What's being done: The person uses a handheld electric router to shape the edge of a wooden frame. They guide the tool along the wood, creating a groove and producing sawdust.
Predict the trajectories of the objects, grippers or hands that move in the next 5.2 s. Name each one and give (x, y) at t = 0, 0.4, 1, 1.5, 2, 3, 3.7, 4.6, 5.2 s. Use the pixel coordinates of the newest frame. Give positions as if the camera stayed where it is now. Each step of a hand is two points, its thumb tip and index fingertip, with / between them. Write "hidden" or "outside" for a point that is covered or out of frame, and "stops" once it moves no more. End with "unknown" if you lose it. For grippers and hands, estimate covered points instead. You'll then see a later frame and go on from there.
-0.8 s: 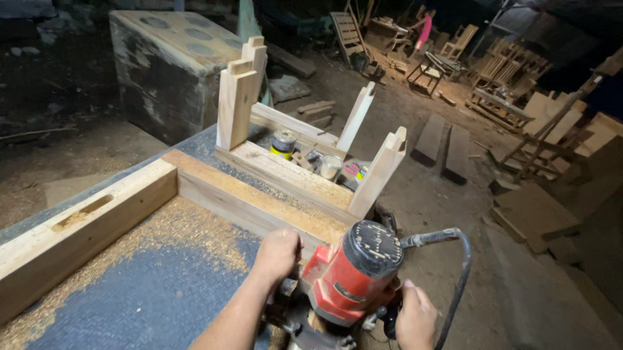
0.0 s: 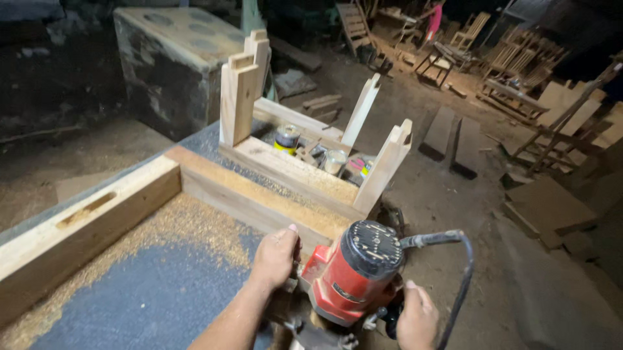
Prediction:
red and black electric router: (349, 284) (347, 291) (348, 290) (345, 292) (352, 300) (346, 313) (344, 310) (357, 280) (363, 269)
left hand: (291, 228)/(296, 251) (295, 231)/(294, 254) (290, 232)/(291, 259) (283, 235)/(288, 260) (276, 245)/(283, 269) (272, 251)/(279, 276) (270, 248)/(275, 275) (291, 225)/(294, 247) (294, 221)/(297, 244)
right hand: (408, 287)/(403, 289) (406, 291)/(399, 289) (410, 291)/(400, 290) (407, 300)/(402, 296) (413, 307)/(404, 304) (411, 319)/(406, 311) (413, 314)/(399, 310) (423, 285)/(417, 284) (424, 278)/(416, 279)

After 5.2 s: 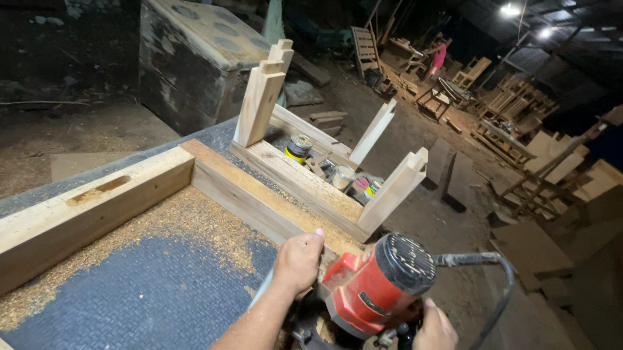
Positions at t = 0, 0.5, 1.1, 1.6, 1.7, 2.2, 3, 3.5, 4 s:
red and black electric router: (376, 291) (371, 298) (369, 297) (367, 297) (365, 298) (361, 309) (356, 330) (351, 319) (351, 313)
left hand: (319, 233)/(317, 256) (319, 234)/(318, 261) (319, 234)/(316, 261) (318, 235)/(315, 261) (318, 237)/(313, 260) (313, 246)/(309, 272) (299, 265)/(297, 290) (299, 260)/(296, 287) (304, 254)/(304, 277)
right hand: (430, 308)/(421, 307) (422, 311)/(419, 307) (427, 310)/(418, 311) (422, 311)/(415, 314) (423, 312)/(413, 316) (418, 322)/(404, 325) (412, 343)/(397, 342) (399, 329)/(394, 326) (401, 329)/(394, 324)

